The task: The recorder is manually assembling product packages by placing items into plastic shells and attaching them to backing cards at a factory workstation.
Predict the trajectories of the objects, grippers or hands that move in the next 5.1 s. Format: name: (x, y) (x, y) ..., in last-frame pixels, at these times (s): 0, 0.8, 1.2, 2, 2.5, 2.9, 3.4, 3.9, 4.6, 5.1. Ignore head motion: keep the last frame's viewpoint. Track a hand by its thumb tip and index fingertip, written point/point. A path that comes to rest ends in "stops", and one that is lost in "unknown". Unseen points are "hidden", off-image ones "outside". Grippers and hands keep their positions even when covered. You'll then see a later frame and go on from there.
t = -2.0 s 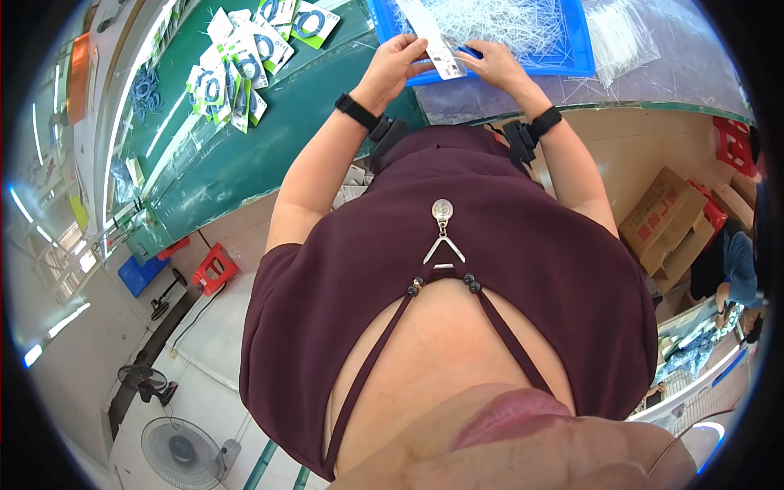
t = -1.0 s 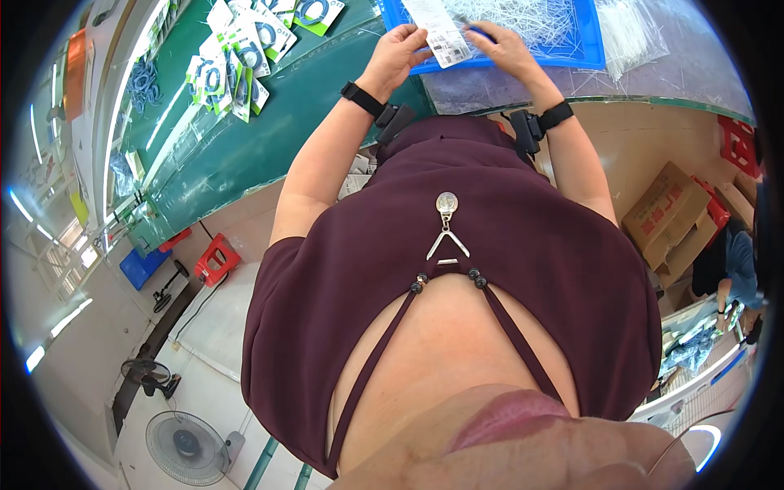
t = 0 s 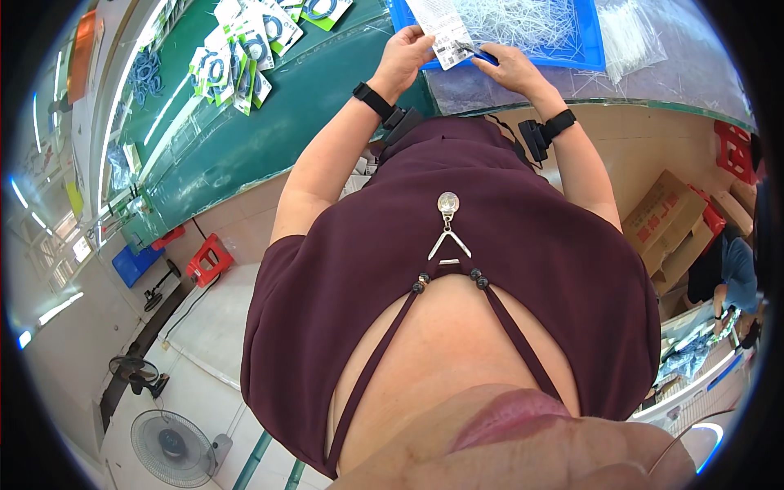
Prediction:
blue-handled cutting pliers: (479, 53) (495, 31) (500, 18) (468, 39) (475, 40) (494, 18) (477, 11) (536, 21) (524, 67) (451, 48)
green-white card with coiled blue cable: (441, 27) (453, 58) (451, 58) (424, 30) (435, 26) (432, 23) (418, 51) (329, 207) hidden hidden
green-white card with coiled blue cable: (325, 9) (325, 9) (325, 9) (325, 9) (325, 9) (325, 9) (325, 9) (325, 9) (334, 11) (371, 29)
left hand: (431, 35)/(432, 29) (425, 53)/(446, 53) (432, 47)/(407, 13) (433, 55)/(428, 29) (439, 52)/(431, 16) (437, 47)/(424, 13) (412, 63)/(411, 35) (324, 196)/(316, 186) (329, 21)/(328, 24) (382, 14)/(402, 7)
right hand: (474, 61)/(481, 55) (484, 41)/(492, 21) (473, 32)/(478, 15) (458, 50)/(470, 27) (466, 47)/(475, 34) (470, 26)/(473, 15) (459, 12)/(462, 5) (531, 4)/(528, 5) (530, 63)/(511, 48) (445, 61)/(452, 33)

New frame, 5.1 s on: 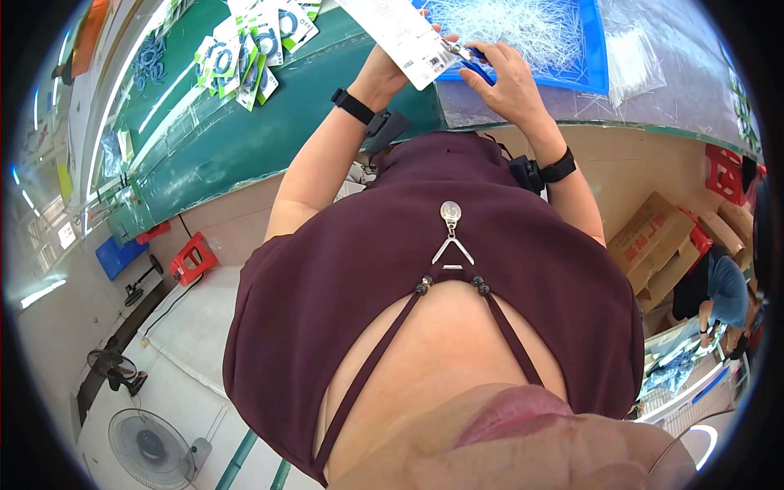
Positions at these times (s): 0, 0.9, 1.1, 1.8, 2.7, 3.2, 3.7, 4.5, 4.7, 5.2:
blue-handled cutting pliers: (472, 61) (491, 71) (486, 70) (478, 54) (473, 76) (469, 73) (500, 58) (466, 62) (463, 58) (469, 37)
green-white card with coiled blue cable: (398, 33) (449, 38) (448, 34) (451, 38) (443, 48) (441, 46) (444, 48) (425, 30) (420, 28) (417, 28)
left hand: (408, 20)/(427, 16) (442, 26)/(445, 13) (446, 30)/(443, 14) (454, 40)/(449, 19) (439, 41)/(438, 22) (438, 44)/(434, 26) (428, 51)/(428, 39) (434, 46)/(414, 20) (433, 49)/(409, 21) (435, 46)/(423, 25)
right hand: (465, 73)/(473, 47) (480, 81)/(485, 64) (477, 75)/(480, 66) (468, 57)/(467, 48) (463, 82)/(459, 73) (463, 81)/(460, 77) (489, 62)/(482, 67) (463, 69)/(475, 51) (460, 68)/(472, 51) (447, 46)/(455, 33)

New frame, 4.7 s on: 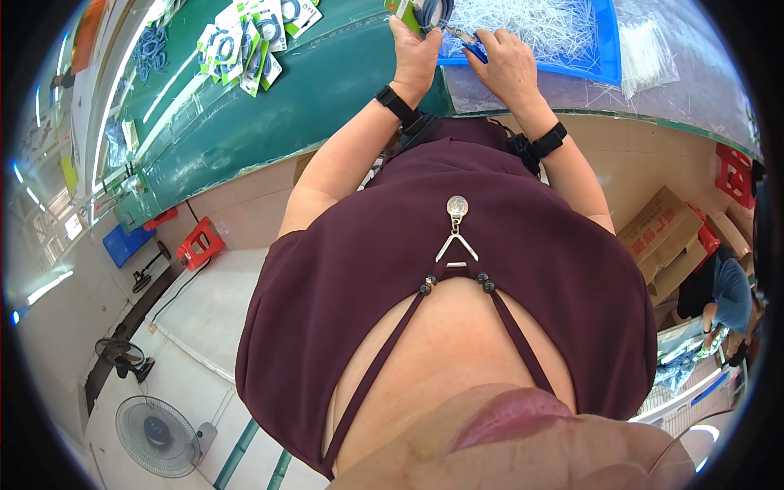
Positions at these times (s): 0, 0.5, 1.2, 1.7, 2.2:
blue-handled cutting pliers: (470, 43) (476, 21) (466, 16) (404, 25) (538, 6)
green-white card with coiled blue cable: (424, 12) (421, 12) (408, 15) (359, 45) (301, 139)
left hand: (439, 33)/(413, 5) (441, 30)/(428, 9) (430, 33)/(417, 12) (373, 47)/(370, 39) (316, 151)/(313, 143)
right hand: (467, 53)/(480, 36) (454, 31)/(461, 17) (447, 25)/(453, 11) (401, 31)/(401, 18) (525, 12)/(530, 2)

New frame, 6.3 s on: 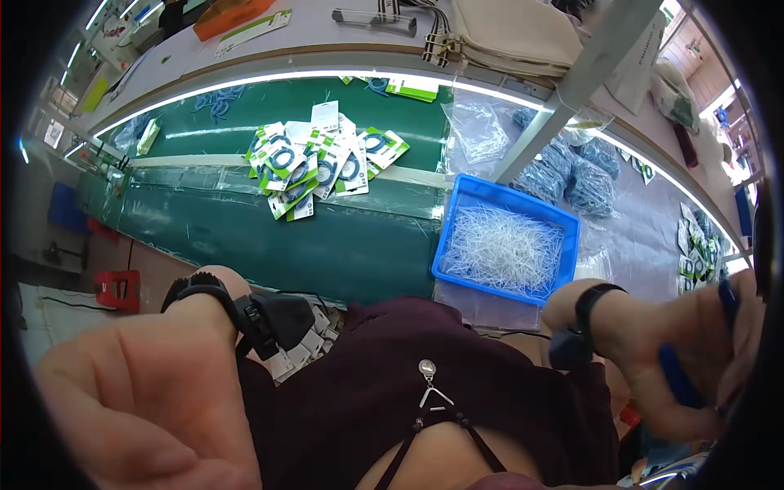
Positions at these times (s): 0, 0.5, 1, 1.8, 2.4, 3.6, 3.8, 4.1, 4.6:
blue-handled cutting pliers: hidden hidden hidden (499, 338) (470, 287) (418, 176) (422, 208) (421, 210) (420, 219)
green-white card with coiled blue cable: (381, 147) (381, 147) (381, 147) (381, 147) (381, 147) (327, 115) (341, 128) (350, 130) (366, 119)
pile of carded blue cables: (305, 163) (305, 163) (305, 163) (308, 163) (304, 197) (330, 227) (332, 237) (329, 239) (326, 232)

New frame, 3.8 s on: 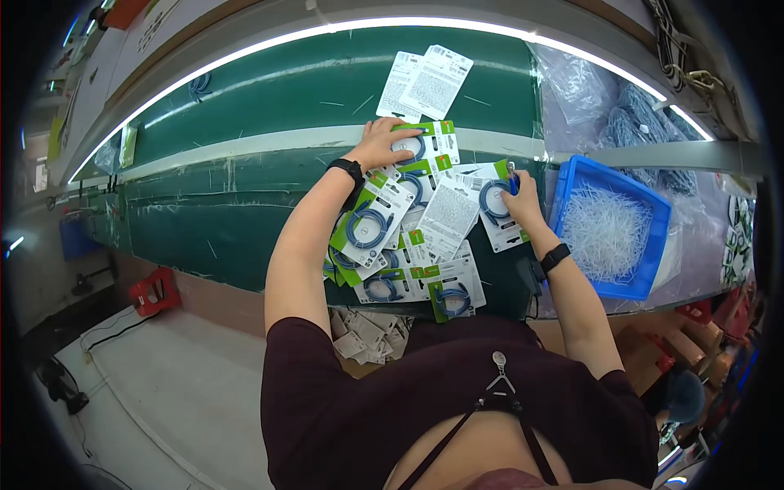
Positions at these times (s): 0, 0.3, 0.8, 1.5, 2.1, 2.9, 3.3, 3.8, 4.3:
blue-handled cutting pliers: (513, 180) (511, 182) (517, 202) (609, 261) (616, 320) (619, 307) (609, 292) (637, 310) (625, 292)
green-white card with coiled blue cable: (500, 206) (496, 208) (504, 216) (554, 247) (596, 282) (612, 285) (616, 260) (606, 251) (612, 266)
left hand: (406, 158)/(417, 133) (398, 142)/(395, 119) (386, 117)/(380, 96) (545, 254)/(545, 230) (614, 293)/(606, 285) (622, 291)/(632, 281) (611, 297)/(617, 270) (604, 274)/(606, 254) (608, 288)/(610, 272)
right hand: (503, 189)/(512, 170) (503, 195)/(513, 178) (513, 211)/(523, 190) (592, 266)/(605, 244) (607, 334)/(615, 309) (613, 316)/(615, 306) (605, 298)/(603, 293) (632, 301)/(635, 299) (617, 294)/(618, 288)

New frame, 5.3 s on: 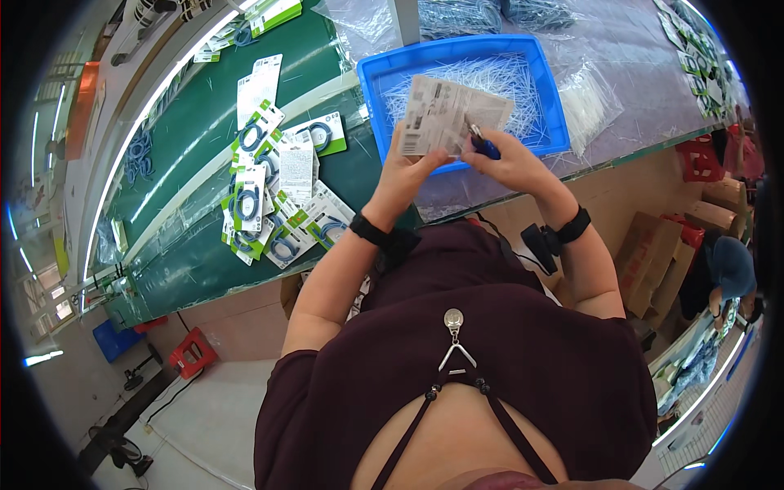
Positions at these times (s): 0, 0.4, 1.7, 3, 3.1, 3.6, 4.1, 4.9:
blue-handled cutting pliers: (481, 142) (469, 163) (485, 176) (475, 170) (473, 169) (471, 175) (450, 167) (447, 164)
green-white card with coiled blue cable: (451, 119) (445, 191) (428, 168) (421, 148) (422, 148) (423, 154) (426, 160) (428, 162)
left hand: (442, 158)/(428, 124) (421, 162)/(428, 145) (422, 168)/(416, 153) (408, 150)/(413, 141) (410, 150)/(417, 140) (413, 153)/(416, 142) (413, 157)/(415, 152) (422, 164)/(421, 158)
right hand: (467, 161)/(472, 156) (464, 187)/(463, 184) (476, 189)/(485, 171) (469, 178)/(473, 166) (467, 178)/(472, 167) (462, 180)/(471, 183) (444, 172)/(449, 167) (443, 165)/(457, 182)

